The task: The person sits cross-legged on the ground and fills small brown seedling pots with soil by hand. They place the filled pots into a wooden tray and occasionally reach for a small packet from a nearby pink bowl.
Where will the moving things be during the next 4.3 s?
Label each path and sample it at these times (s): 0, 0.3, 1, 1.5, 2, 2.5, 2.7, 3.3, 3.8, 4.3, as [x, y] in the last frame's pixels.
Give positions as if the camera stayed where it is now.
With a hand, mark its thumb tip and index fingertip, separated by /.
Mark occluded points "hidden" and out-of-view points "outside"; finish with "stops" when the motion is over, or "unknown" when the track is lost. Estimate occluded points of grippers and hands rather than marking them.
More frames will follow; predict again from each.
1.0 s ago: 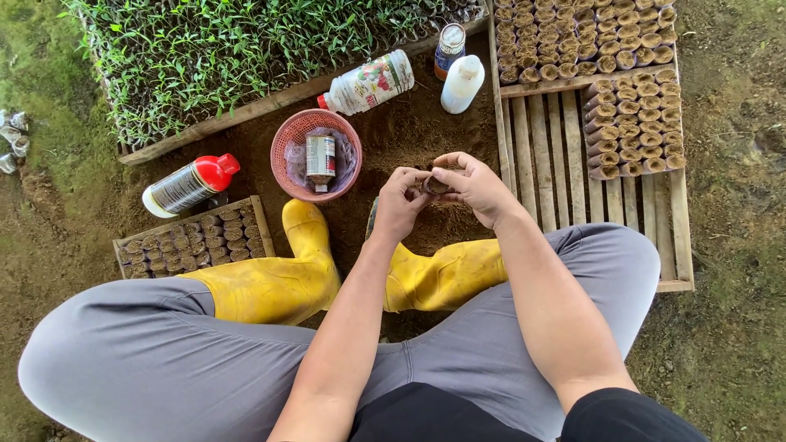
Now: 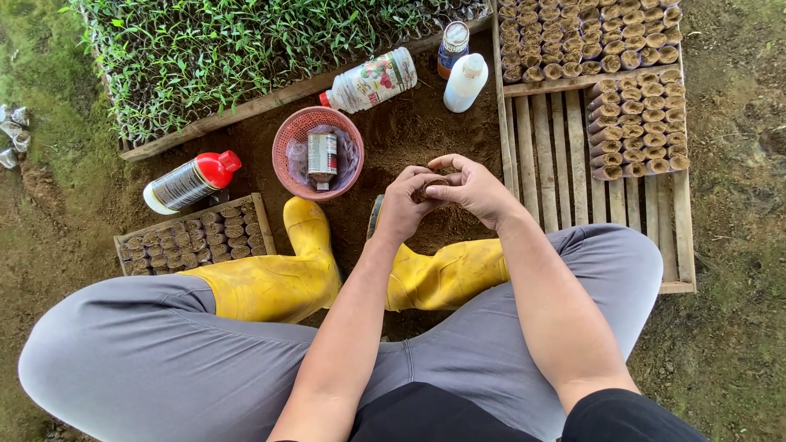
small brown seedling pot: [430, 187] [428, 185] [420, 179] [416, 181] [414, 183] [420, 183] [420, 186] [407, 188] [414, 188] [434, 192]
left hand: [447, 200]/[446, 176] [442, 193]/[440, 173] [437, 184]/[429, 164] [431, 186]/[423, 165] [423, 191]/[418, 168] [431, 191]/[429, 167] [428, 194]/[424, 172] [412, 177]/[415, 167] [384, 174]/[419, 172] [403, 175]/[444, 175]
right hand: [426, 191]/[430, 165] [428, 170]/[429, 160] [443, 167]/[443, 165] [430, 203]/[437, 193] [443, 172]/[431, 167] [444, 177]/[430, 169] [437, 178]/[419, 171] [430, 205]/[424, 193] [431, 181]/[424, 174] [449, 177]/[460, 164]

